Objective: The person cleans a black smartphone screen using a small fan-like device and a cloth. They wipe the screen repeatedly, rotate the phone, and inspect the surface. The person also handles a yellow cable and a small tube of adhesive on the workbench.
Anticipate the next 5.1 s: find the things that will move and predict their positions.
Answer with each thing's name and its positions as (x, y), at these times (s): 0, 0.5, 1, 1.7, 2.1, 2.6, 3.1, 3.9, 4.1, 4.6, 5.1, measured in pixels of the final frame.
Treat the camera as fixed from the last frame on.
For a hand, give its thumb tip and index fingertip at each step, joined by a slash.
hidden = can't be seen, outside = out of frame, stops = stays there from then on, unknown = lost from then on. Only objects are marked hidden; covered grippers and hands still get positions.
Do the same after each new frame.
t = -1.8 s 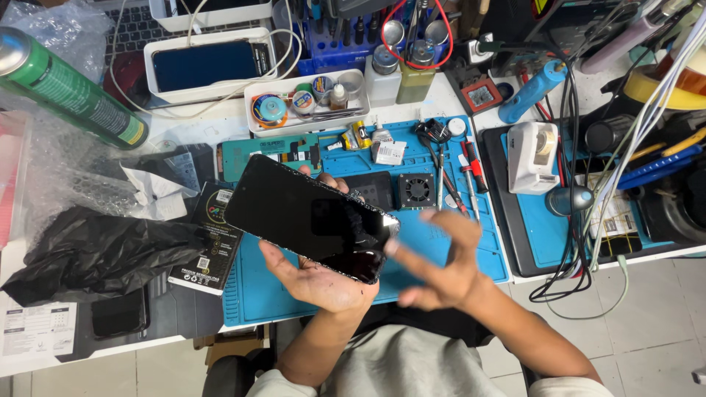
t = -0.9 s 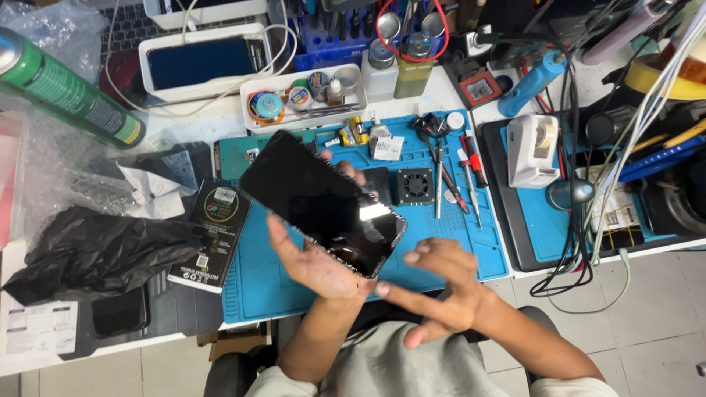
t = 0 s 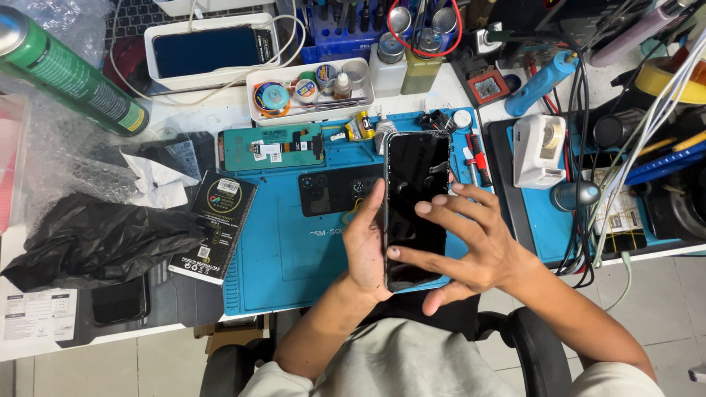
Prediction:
black smartphone with glue-marked edges: (417, 212) (422, 213) (424, 213) (420, 207) (426, 215) (431, 216) (431, 217) (433, 224) (433, 224) (442, 233) (444, 235)
left hand: (374, 184)/(418, 180) (383, 181)/(438, 177) (387, 184)/(440, 183) (387, 181)/(432, 182) (389, 191)/(433, 191) (394, 196)/(439, 199) (398, 197)/(432, 204) (397, 207)/(443, 210) (394, 199)/(443, 202) (406, 215)/(447, 217) (411, 217)/(452, 218)
right hand: (420, 318)/(396, 250) (443, 375)/(403, 309) (435, 334)/(414, 267) (444, 365)/(414, 306) (445, 307)/(429, 241) (442, 333)/(417, 263) (443, 344)/(414, 278) (445, 323)/(422, 259) (446, 329)/(418, 266) (457, 321)/(428, 250) (464, 323)/(437, 250)

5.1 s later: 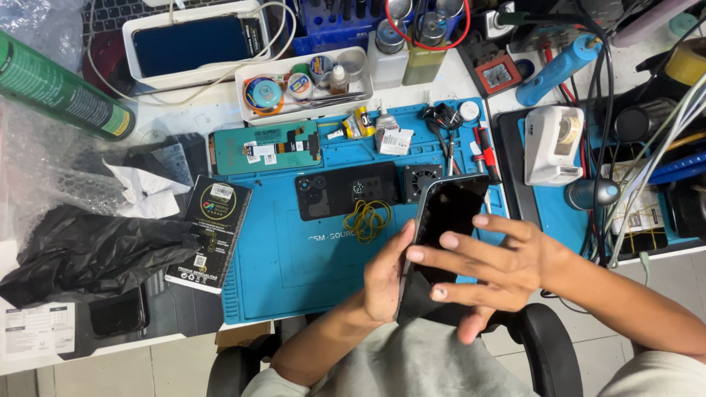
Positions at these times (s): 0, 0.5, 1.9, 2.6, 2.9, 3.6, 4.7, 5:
black smartphone with glue-marked edges: (441, 245) (437, 253) (442, 272) (440, 270) (441, 271) (435, 249) (395, 212) (356, 198)
left hand: (406, 226)/(449, 225) (400, 237)/(447, 240) (406, 255)/(469, 251) (402, 250)/(445, 249) (405, 248)/(450, 246) (390, 221)/(448, 221) (345, 181)/(422, 173) (307, 177)/(378, 155)
right hand: (461, 343)/(431, 272) (495, 307)/(502, 229) (492, 347)/(484, 253) (490, 333)/(487, 233) (473, 347)/(454, 249) (452, 374)/(413, 286) (421, 354)/(384, 275) (415, 375)/(377, 298)

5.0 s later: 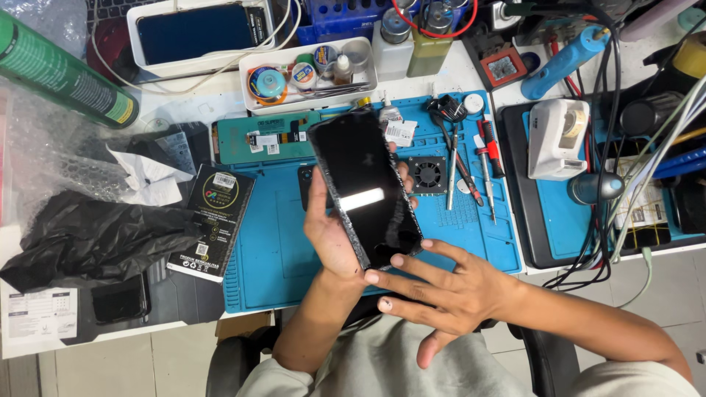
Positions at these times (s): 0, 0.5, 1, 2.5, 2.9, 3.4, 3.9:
black smartphone with glue-marked edges: (365, 190) (338, 195) (321, 203) outside outside outside outside
left hand: (316, 167)/(388, 146) (280, 192)/(348, 142) (257, 210)/(324, 153) outside outside outside outside
right hand: (417, 369)/(382, 291) (438, 316)/(442, 234) (415, 331)/(409, 263) (271, 364)/(230, 393) outside outside outside

